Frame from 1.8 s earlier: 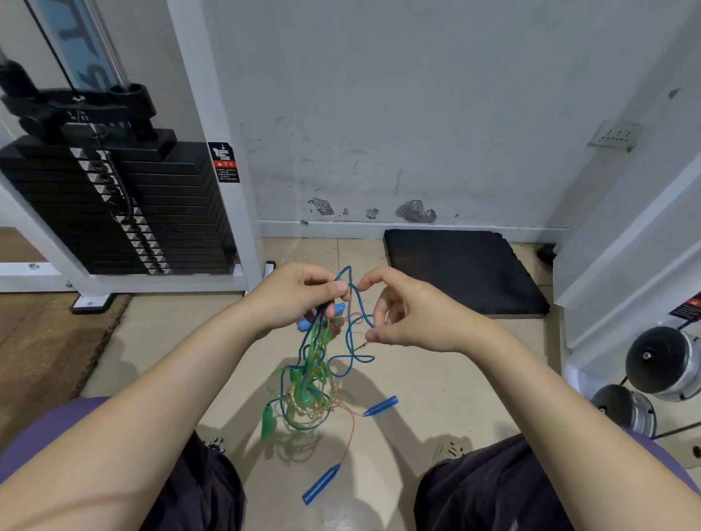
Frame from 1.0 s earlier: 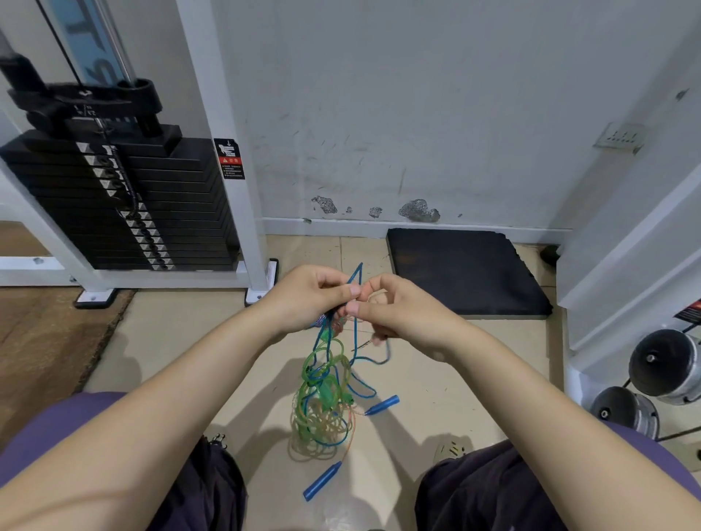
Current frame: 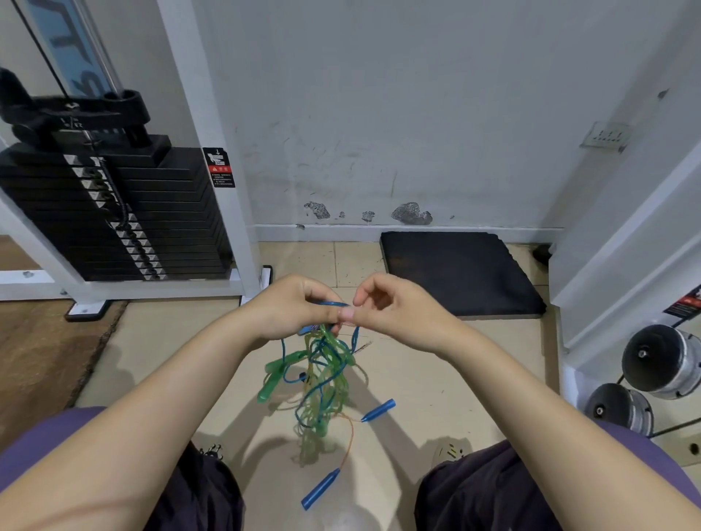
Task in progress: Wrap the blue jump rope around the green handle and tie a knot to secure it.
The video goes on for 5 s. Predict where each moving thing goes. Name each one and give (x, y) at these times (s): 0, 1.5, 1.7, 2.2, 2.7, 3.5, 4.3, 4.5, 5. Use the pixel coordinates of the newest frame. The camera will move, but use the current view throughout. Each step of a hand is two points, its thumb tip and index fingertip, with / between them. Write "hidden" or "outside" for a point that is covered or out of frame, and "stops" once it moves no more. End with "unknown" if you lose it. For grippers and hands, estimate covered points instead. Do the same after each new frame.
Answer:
tangled bunch of blue, green and orange jump ropes: (321, 372) (342, 363) (341, 356) (328, 336) (330, 336) (346, 339) (344, 347) stops
left hand: (352, 315)/(346, 324) (351, 311)/(341, 310) (351, 321)/(343, 310) (328, 263)/(323, 275) (335, 263)/(336, 281) (356, 306)/(330, 309) (354, 319)/(343, 309) (353, 323)/(342, 312) (347, 313)/(333, 317)
right hand: (341, 312)/(357, 310) (372, 275)/(378, 281) (378, 265)/(386, 270) (364, 292)/(363, 306) (347, 313)/(358, 312) (366, 286)/(370, 292) (348, 311)/(341, 294) (349, 311)/(350, 302) (359, 297)/(362, 297)

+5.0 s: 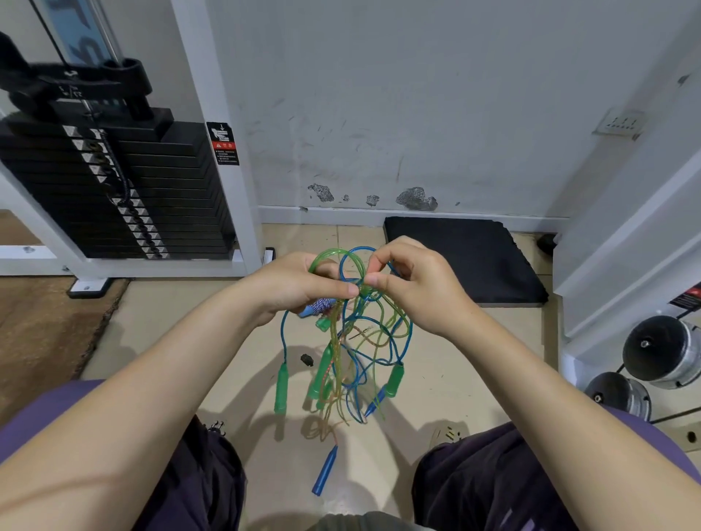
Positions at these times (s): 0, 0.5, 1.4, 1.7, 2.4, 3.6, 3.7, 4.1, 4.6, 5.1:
tangled bunch of blue, green and orange jump ropes: (350, 326) (339, 322) (336, 323) (346, 323) (331, 324) (332, 321) (334, 319) (341, 329) (345, 323) (341, 321)
left hand: (355, 294)/(340, 298) (352, 273)/(329, 273) (355, 277)/(342, 288) (352, 275)/(344, 286) (346, 282)/(334, 290) (340, 272)/(330, 280) (346, 276)/(337, 283) (359, 287)/(354, 295) (351, 282)/(349, 292) (349, 275)/(340, 276)
right hand: (367, 278)/(371, 277) (356, 286)/(358, 273) (359, 287)/(365, 269) (376, 259)/(381, 260) (362, 303)/(377, 291) (363, 298)/(370, 279) (358, 301)/(368, 284) (358, 298)/(368, 287) (387, 254)/(393, 257) (373, 268)/(374, 272)

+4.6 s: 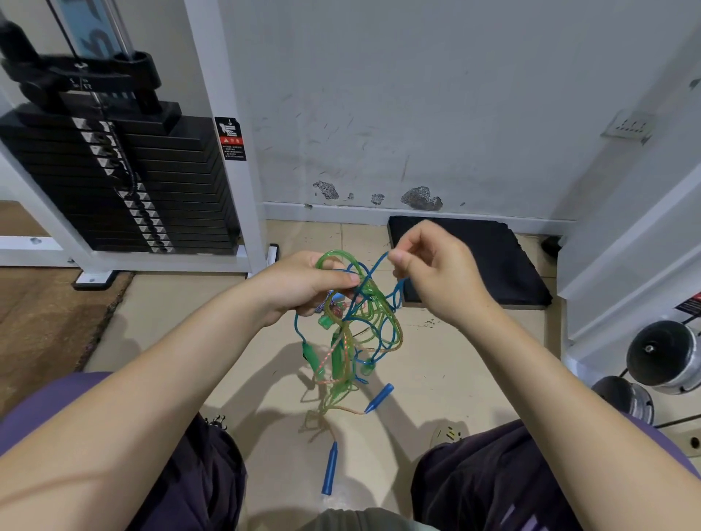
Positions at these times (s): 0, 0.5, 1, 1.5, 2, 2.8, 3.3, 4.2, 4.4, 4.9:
tangled bunch of blue, green and orange jump ropes: (350, 320) (346, 318) (346, 321) (358, 320) (366, 318) (341, 320) (358, 322) (339, 311) (346, 309) (363, 320)
left hand: (358, 280)/(355, 289) (356, 272)/(346, 273) (358, 280)/(351, 278) (358, 289)/(342, 290) (371, 289)/(362, 286) (367, 278)/(357, 278) (359, 297)/(342, 299) (347, 279)/(342, 277) (343, 279)/(333, 268) (377, 296)/(372, 265)
right hand: (394, 252)/(400, 256) (379, 266)/(381, 270) (373, 306)/(378, 294) (393, 256)/(393, 255) (393, 246)/(392, 242) (364, 298)/(374, 282) (376, 284)/(383, 285) (385, 285)/(384, 279) (368, 287)/(382, 282) (380, 276)/(384, 278)

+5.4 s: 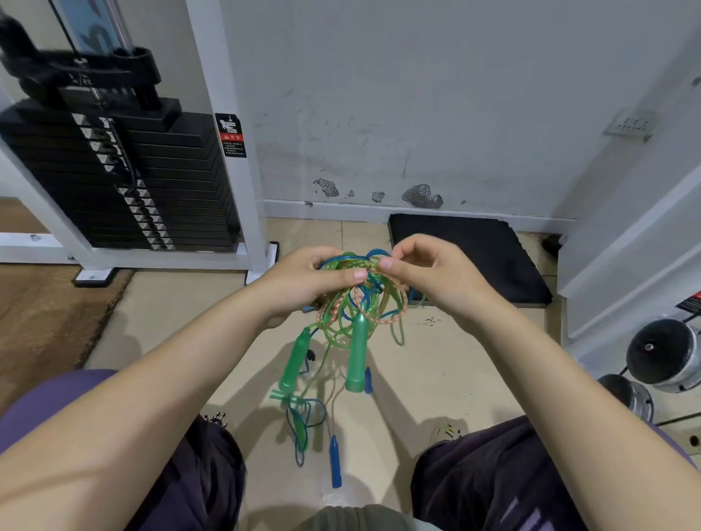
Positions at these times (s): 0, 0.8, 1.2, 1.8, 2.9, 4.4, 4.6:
tangled bunch of blue, green and orange jump ropes: (353, 307) (347, 315) (344, 335) (339, 327) (374, 295) (332, 331) (343, 331)
left hand: (367, 274)/(366, 275) (353, 305)/(362, 290) (351, 313)/(360, 306) (359, 264)/(333, 292) (332, 272)/(344, 250) (355, 264)/(355, 275) (357, 260)/(361, 272)
right hand: (379, 265)/(391, 265) (398, 251)/(401, 260) (396, 249)/(390, 253) (393, 254)/(391, 253) (416, 238)/(426, 239) (390, 251)/(403, 264) (390, 252)/(398, 245)

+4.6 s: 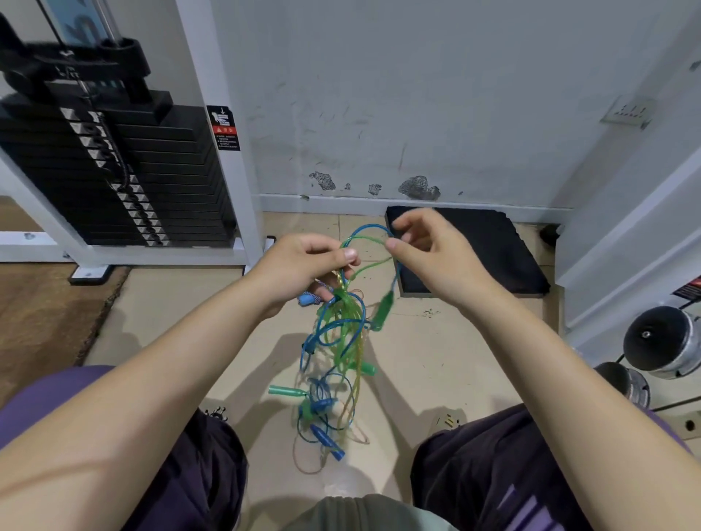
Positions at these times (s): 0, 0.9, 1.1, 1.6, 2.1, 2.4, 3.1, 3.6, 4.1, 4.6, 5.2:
tangled bunch of blue, green and orange jump ropes: (340, 323) (351, 314) (353, 305) (342, 299) (334, 302) (350, 323) (347, 301) (350, 295) (350, 305) (315, 323) (350, 330)
left hand: (353, 252)/(357, 264) (367, 281)/(356, 270) (354, 268)/(351, 264) (345, 242)/(345, 250) (343, 250)/(347, 250) (368, 292)/(370, 279) (338, 233)/(340, 253) (325, 223)/(324, 240) (335, 226)/(337, 242) (345, 249)/(350, 250) (359, 306)/(364, 270)
right hand: (386, 243)/(394, 236) (366, 258)/(372, 269) (369, 258)/(379, 272) (377, 256)/(391, 248) (380, 246)/(380, 257) (376, 242)/(374, 252) (355, 279)/(370, 280) (369, 262)/(383, 245) (354, 280)/(354, 262) (378, 268)/(373, 263) (365, 259)/(373, 268)

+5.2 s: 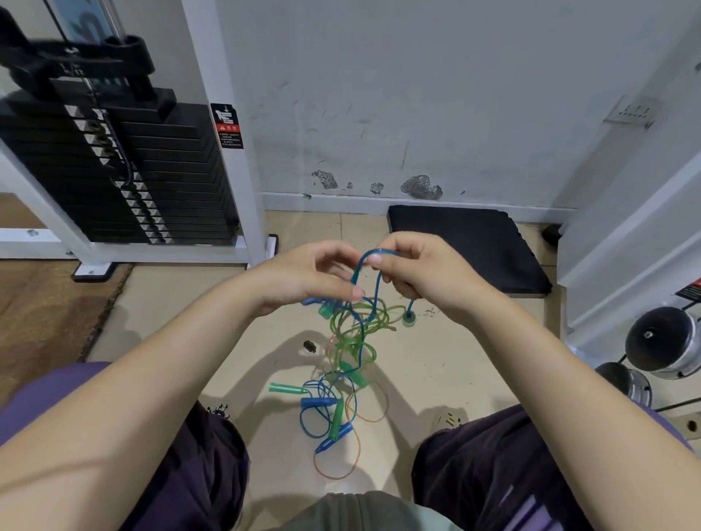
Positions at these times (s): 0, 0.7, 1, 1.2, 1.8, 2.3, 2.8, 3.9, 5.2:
tangled bunch of blue, green and orange jump ropes: (354, 328) (343, 316) (349, 312) (351, 304) (375, 331) (341, 322) (370, 333) (340, 310) (302, 353)
left hand: (363, 304)/(368, 268) (372, 264)/(362, 279) (359, 254)/(366, 273) (350, 251)/(347, 261) (374, 306)/(377, 289) (290, 229)/(294, 214) (380, 325)/(376, 309) (284, 216)/(285, 224) (323, 288)/(300, 306)
right hand: (369, 258)/(378, 266) (401, 238)/(406, 224) (370, 263)/(371, 265) (386, 248)/(385, 257) (399, 212)/(397, 228) (418, 239)/(425, 259) (389, 219)/(383, 237) (431, 232)/(420, 242) (433, 213)/(443, 228)

